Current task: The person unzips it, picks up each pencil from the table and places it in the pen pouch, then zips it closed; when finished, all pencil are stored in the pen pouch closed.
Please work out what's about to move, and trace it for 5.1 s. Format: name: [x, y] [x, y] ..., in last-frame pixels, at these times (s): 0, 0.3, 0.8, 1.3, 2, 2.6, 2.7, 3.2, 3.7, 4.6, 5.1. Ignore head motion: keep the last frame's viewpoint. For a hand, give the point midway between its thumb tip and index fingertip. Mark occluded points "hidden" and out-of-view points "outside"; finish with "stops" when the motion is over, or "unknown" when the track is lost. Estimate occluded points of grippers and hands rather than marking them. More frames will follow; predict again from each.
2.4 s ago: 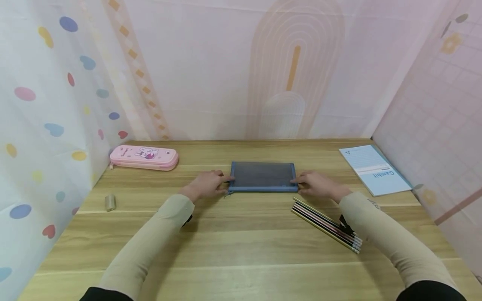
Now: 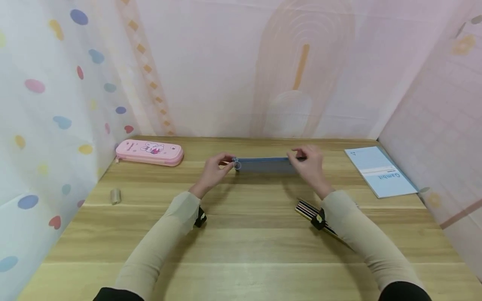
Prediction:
right hand: [275, 153] [239, 165] [227, 159] [230, 160] [239, 159] [254, 157] [258, 157] [285, 156] [293, 158] [295, 157] [301, 158]

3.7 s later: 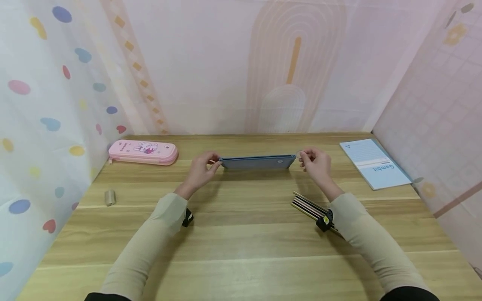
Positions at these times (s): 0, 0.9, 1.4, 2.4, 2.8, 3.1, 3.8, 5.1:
blue mesh zip pen pouch: [258, 163] [260, 160] [261, 160] [268, 163] [269, 166] [267, 167] [266, 170] [264, 171]
left hand: [211, 161] [213, 161] [215, 161] [224, 168] [228, 180] [241, 177] [254, 172] [255, 178]
right hand: [288, 153] [289, 152] [296, 152] [258, 167] [259, 169] [257, 173] [260, 179] [315, 201]

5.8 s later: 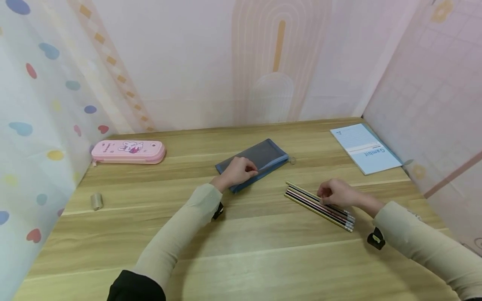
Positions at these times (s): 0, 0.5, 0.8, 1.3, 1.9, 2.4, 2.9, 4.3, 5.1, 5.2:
yellow striped pencil: [319, 198] [318, 197] [316, 192] [305, 179] [287, 182] [280, 184] [270, 180] hidden hidden hidden
right hand: [307, 199] [308, 200] [305, 190] [291, 176] [277, 175] [270, 177] [263, 171] [273, 170] [311, 199] [313, 202]

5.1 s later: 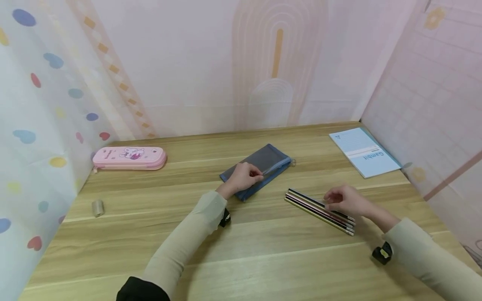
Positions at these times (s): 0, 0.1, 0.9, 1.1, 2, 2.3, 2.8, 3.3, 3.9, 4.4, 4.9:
blue striped pencil: [321, 204] [321, 204] [323, 206] [323, 205] [312, 191] [300, 195] [290, 188] [286, 185] [281, 188] [277, 188] [272, 187]
right hand: [312, 203] [313, 206] [312, 209] [311, 209] [298, 189] [285, 189] [276, 182] [273, 178] [270, 177] [268, 178] [264, 174]

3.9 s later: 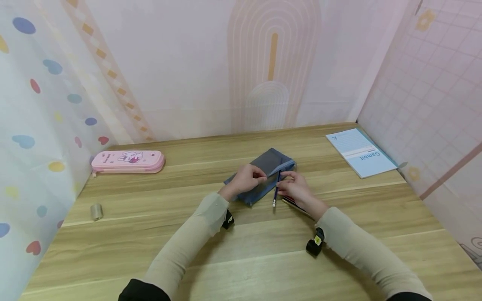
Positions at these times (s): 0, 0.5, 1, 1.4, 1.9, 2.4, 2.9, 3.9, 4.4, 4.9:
blue striped pencil: [276, 188] [272, 187] [266, 186] hidden hidden hidden hidden hidden hidden hidden
orange striped pencil: [316, 210] [316, 210] [316, 210] [316, 210] [316, 210] [316, 210] [317, 211] [313, 195] [304, 189] [294, 195]
right hand: [267, 179] [266, 180] [262, 176] [265, 177] [287, 180] [304, 206] [307, 215] [301, 192] [292, 185] [283, 190]

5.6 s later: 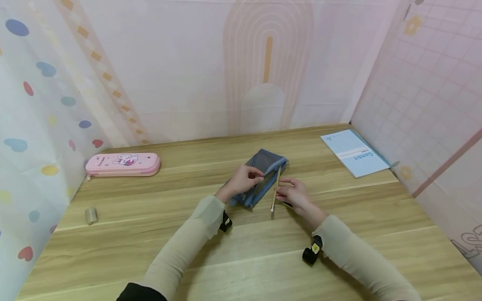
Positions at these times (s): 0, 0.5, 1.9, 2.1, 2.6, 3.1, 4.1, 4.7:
red striped pencil: [312, 213] [312, 213] [312, 213] [312, 213] [314, 216] [314, 215] [298, 198] [284, 195]
right hand: [266, 184] [261, 179] [287, 197] [298, 208] [303, 218] [301, 215] [285, 195] [272, 190]

